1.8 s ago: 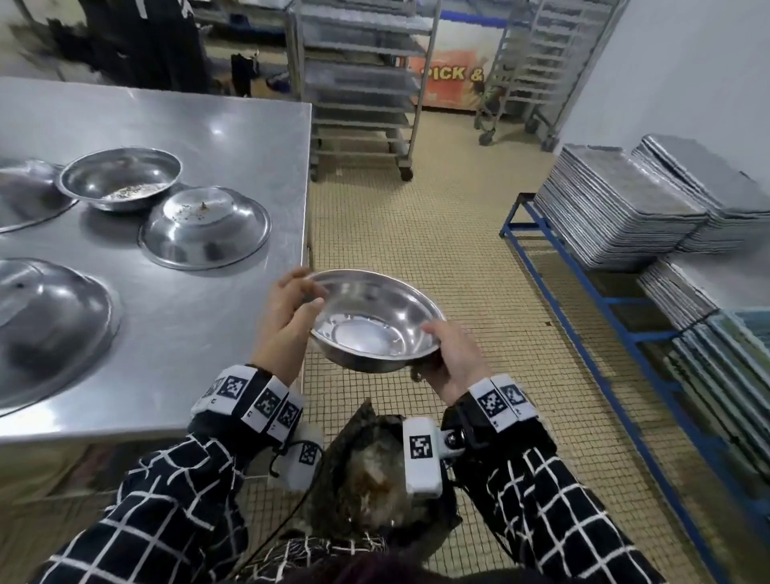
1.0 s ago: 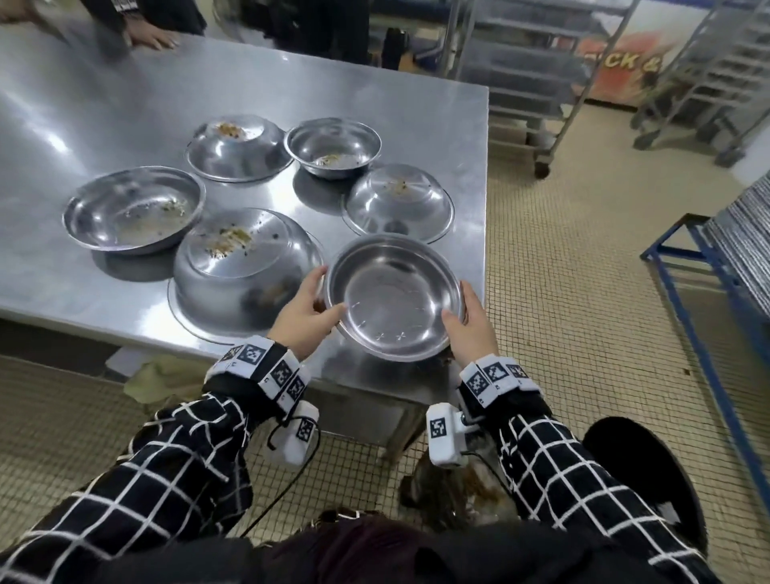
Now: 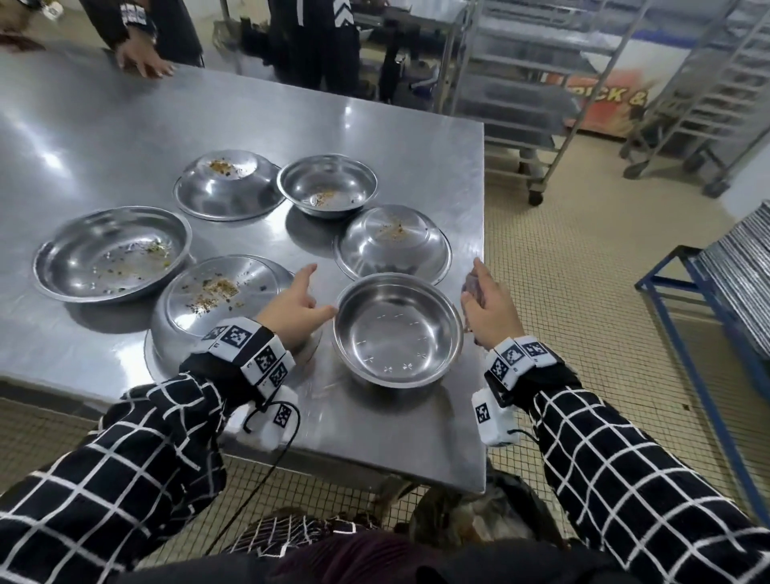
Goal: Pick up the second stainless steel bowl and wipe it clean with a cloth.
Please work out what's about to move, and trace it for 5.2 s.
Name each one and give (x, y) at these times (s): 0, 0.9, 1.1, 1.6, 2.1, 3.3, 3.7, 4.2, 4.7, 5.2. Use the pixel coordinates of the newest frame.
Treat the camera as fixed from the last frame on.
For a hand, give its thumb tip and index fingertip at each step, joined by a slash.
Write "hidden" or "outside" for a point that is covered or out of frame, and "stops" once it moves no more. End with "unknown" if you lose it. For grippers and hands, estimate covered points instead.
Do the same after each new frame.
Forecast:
stainless steel bowl with barcode sticker: (327, 185) (327, 185) (325, 185) (366, 102) (608, 190) (726, 457) (696, 409) (750, 394) (766, 377) outside
grey-brown cloth: (473, 287) (381, 183) (374, 181) (419, 142) (699, 266) (677, 406) (701, 389) (666, 406) outside (699, 375)
left hand: (334, 305)/(312, 261) (289, 199)/(280, 192) (288, 197)/(288, 190) (322, 100)/(321, 76) (575, 207)/(567, 200) (698, 398)/(738, 375) (686, 357)/(698, 325) (729, 350)/(768, 315) (765, 342)/outside outside
right hand: (463, 290)/(475, 255) (371, 185)/(380, 187) (367, 187)/(371, 188) (416, 138)/(421, 118) (704, 263)/(719, 240) (668, 432)/(660, 400) (714, 419)/(712, 385) (671, 431)/(650, 403) outside (701, 400)/(691, 369)

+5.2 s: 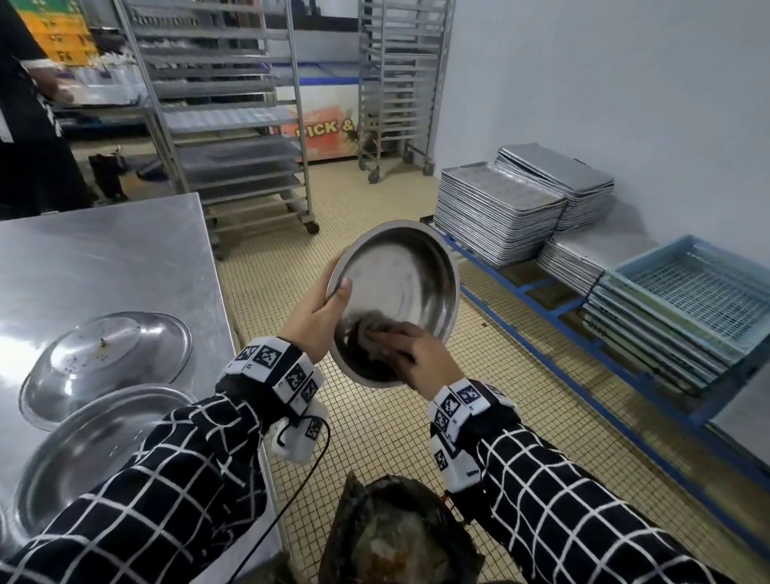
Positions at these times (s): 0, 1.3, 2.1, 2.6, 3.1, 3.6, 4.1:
stainless steel bowl with barcode sticker: (393, 302) (362, 296) (375, 298) (386, 342) (361, 287) (351, 301) (357, 287)
grey-brown cloth: (374, 335) (394, 358) (398, 333) (455, 311) (441, 324) (332, 362) (338, 348)
left hand: (357, 272)/(353, 248) (327, 279)/(320, 253) (329, 275)/(333, 254) (343, 312)/(342, 293) (329, 319)/(300, 296) (301, 288)/(291, 277) (305, 272)/(306, 251)
right hand: (384, 352)/(368, 333) (404, 357)/(390, 342) (390, 357)/(387, 328) (441, 318)/(443, 308) (429, 314)/(428, 318) (334, 378)/(329, 368) (347, 364)/(332, 335)

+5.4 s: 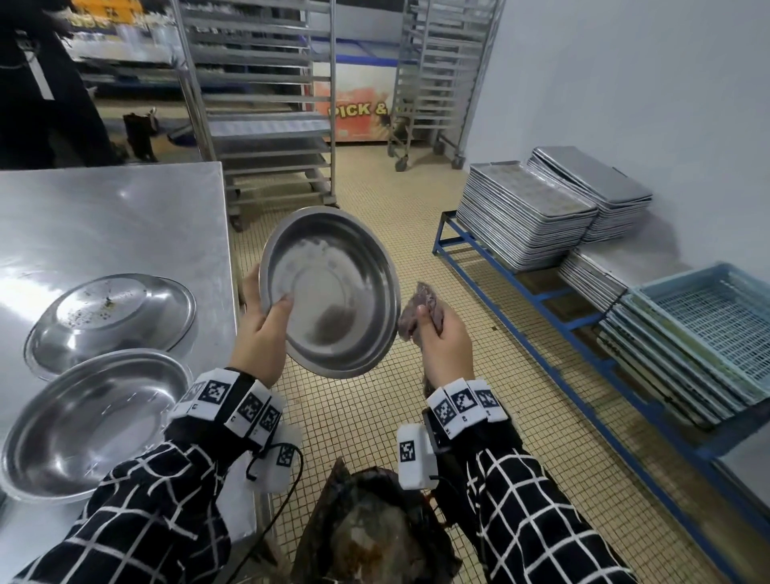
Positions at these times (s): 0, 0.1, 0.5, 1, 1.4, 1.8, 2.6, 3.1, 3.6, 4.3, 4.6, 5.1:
stainless steel bowl with barcode sticker: (330, 291) (333, 301) (339, 302) (349, 291) (365, 328) (361, 301) (326, 293) (329, 296) (348, 322) (349, 321) (340, 283) (338, 295)
grey-brown cloth: (420, 311) (413, 309) (329, 341) (357, 323) (440, 263) (447, 301) (297, 332) (315, 339) (415, 280) (435, 285) (428, 312) (431, 289)
left hand: (288, 295)/(274, 266) (293, 300)/(284, 270) (290, 276)/(284, 254) (300, 257)/(303, 240) (313, 269)/(337, 271) (316, 290)/(320, 272) (272, 278)/(283, 266) (275, 263)/(278, 251) (292, 286)/(303, 284) (282, 296)/(296, 302) (288, 311)/(299, 309) (268, 293)/(287, 297)
right hand: (418, 305)/(415, 307) (391, 315)/(399, 300) (333, 373)/(325, 355) (351, 360)/(346, 336) (414, 282)/(431, 263) (429, 291)/(430, 310) (281, 378)/(282, 356) (325, 371)/(312, 351) (411, 299)/(416, 270) (426, 286)/(416, 282) (415, 303)/(413, 298) (422, 287)/(419, 284)

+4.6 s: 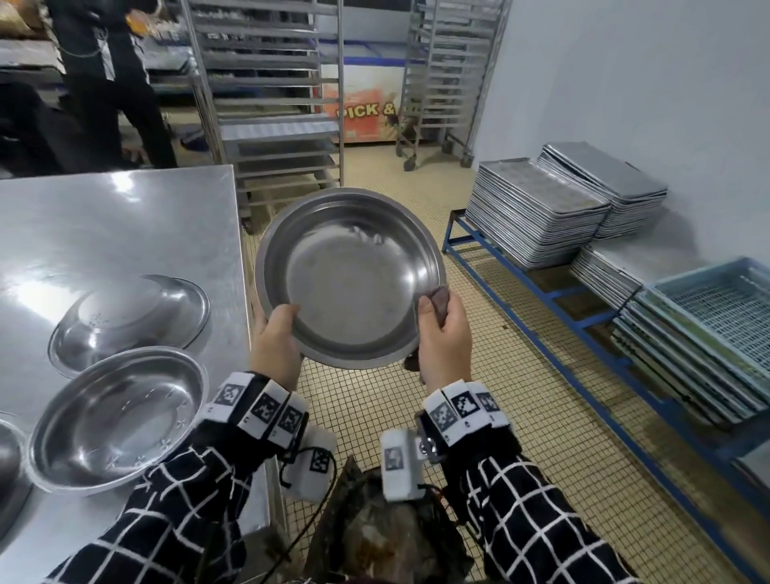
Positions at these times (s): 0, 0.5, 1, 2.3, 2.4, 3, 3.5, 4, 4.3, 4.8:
stainless steel bowl with barcode sticker: (350, 278) (348, 290) (349, 303) (350, 227) (361, 240) (341, 255) (343, 267) (336, 318) (374, 312) (365, 288)
grey-brown cloth: (437, 306) (440, 283) (446, 274) (436, 269) (454, 263) (404, 351) (372, 278) (379, 333) (434, 278) (384, 289)
left hand: (300, 306)/(310, 304) (280, 288)/(299, 292) (266, 277)/(294, 276) (343, 292)/(335, 283) (314, 275)/(299, 255) (283, 266)/(296, 246) (282, 267)/(286, 224) (290, 295)/(271, 275) (315, 272)/(325, 291) (303, 257)/(326, 266)
right hand: (424, 297)/(422, 293) (431, 281)/(428, 278) (433, 274)/(425, 273) (432, 259)/(433, 254) (443, 255)/(440, 254) (419, 303)/(402, 311) (362, 309)/(353, 286) (374, 330)/(372, 322) (434, 266)/(425, 272) (365, 338)/(365, 290)

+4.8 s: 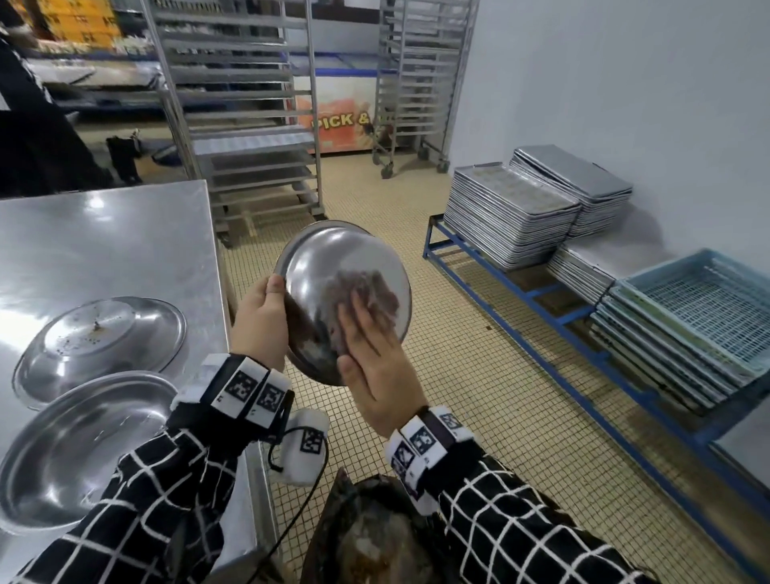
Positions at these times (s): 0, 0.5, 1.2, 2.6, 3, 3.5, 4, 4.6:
stainless steel bowl with barcode sticker: (343, 301) (337, 312) (339, 311) (351, 353) (357, 341) (353, 366) (336, 364) (348, 342)
grey-brown cloth: (361, 301) (386, 299) (387, 305) (388, 286) (429, 341) (399, 317) (387, 344) (407, 332)
left hand: (278, 274)/(302, 281) (275, 279)/(300, 284) (280, 285)/(304, 288) (322, 301)/(327, 328) (293, 294)/(313, 311) (312, 318)/(325, 332) (287, 311)/(301, 327) (304, 311)/(312, 329)
right hand: (344, 352)/(342, 303) (378, 329)/(387, 284) (371, 342)/(376, 296) (372, 320)/(380, 281) (436, 315)/(423, 312) (398, 294)/(391, 291) (397, 320)/(398, 302) (414, 313)/(406, 307)

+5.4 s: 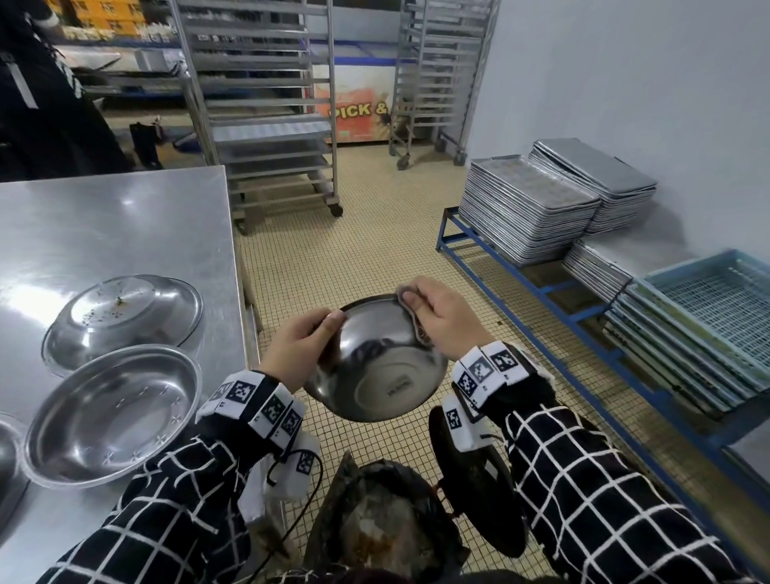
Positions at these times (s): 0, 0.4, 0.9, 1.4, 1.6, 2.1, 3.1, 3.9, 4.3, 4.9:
stainless steel bowl with barcode sticker: (377, 358) (357, 356) (357, 357) (373, 360) (378, 376) (361, 379) (362, 338) (362, 357) (383, 340) (398, 346)
grey-brown cloth: (410, 308) (397, 311) (401, 299) (444, 355) (416, 311) (376, 318) (436, 331) (404, 291) (446, 323) (456, 377)
left hand: (339, 313)/(347, 331) (320, 300)/(334, 319) (328, 303)/(335, 327) (318, 328)/(325, 318) (347, 330)/(355, 329) (330, 312)/(343, 330) (298, 290)/(316, 305) (320, 308)/(334, 323) (333, 308)/(349, 326) (329, 306)/(344, 342)
right hand: (408, 292)/(404, 297) (396, 316)/(399, 295) (387, 313)/(399, 290) (448, 318)/(434, 335) (414, 312)/(411, 322) (376, 334)/(375, 307) (444, 315)/(431, 309) (396, 318)/(395, 298) (442, 324)/(443, 296) (486, 336)/(449, 349)

